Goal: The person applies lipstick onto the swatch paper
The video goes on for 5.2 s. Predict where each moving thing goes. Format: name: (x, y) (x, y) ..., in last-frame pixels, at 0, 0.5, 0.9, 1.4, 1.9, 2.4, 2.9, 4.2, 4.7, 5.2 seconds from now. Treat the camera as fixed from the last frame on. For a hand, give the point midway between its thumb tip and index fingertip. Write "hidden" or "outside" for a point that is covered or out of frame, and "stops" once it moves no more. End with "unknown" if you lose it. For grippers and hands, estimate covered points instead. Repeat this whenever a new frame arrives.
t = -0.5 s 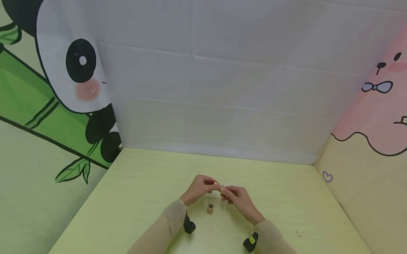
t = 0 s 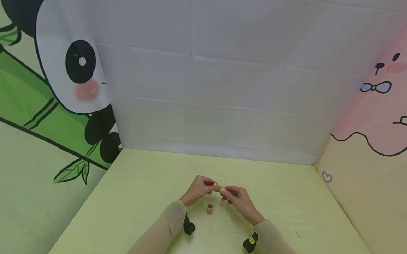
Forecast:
rose-gold lipstick tube: (221, 188) (221, 189) (221, 188) (220, 189) (221, 190) (222, 189) (223, 189) (225, 193) (225, 194) (224, 197)
left hand: (214, 187) (215, 186) (213, 185) (213, 186) (213, 186) (213, 186) (213, 187) (207, 203) (204, 208) (205, 210)
right hand: (215, 189) (216, 190) (217, 188) (217, 190) (216, 190) (217, 190) (218, 190) (222, 194) (223, 196) (221, 198)

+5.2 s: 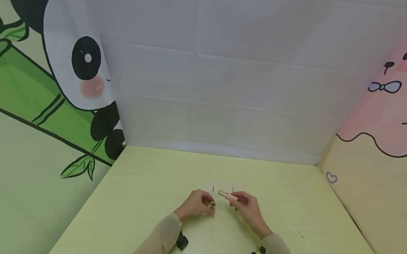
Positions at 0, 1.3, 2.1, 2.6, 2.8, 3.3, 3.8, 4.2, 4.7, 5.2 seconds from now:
rose-gold lipstick cap: (212, 205) (217, 194) (216, 194) (218, 195) (220, 195) (220, 195) (222, 195) (223, 192) (228, 193) (226, 197)
left hand: (209, 207) (214, 196) (214, 195) (217, 197) (218, 196) (218, 197) (218, 196) (219, 193) (223, 196) (222, 199)
right hand: (225, 196) (228, 195) (227, 195) (226, 194) (225, 195) (224, 195) (224, 197) (222, 199) (218, 201) (218, 202)

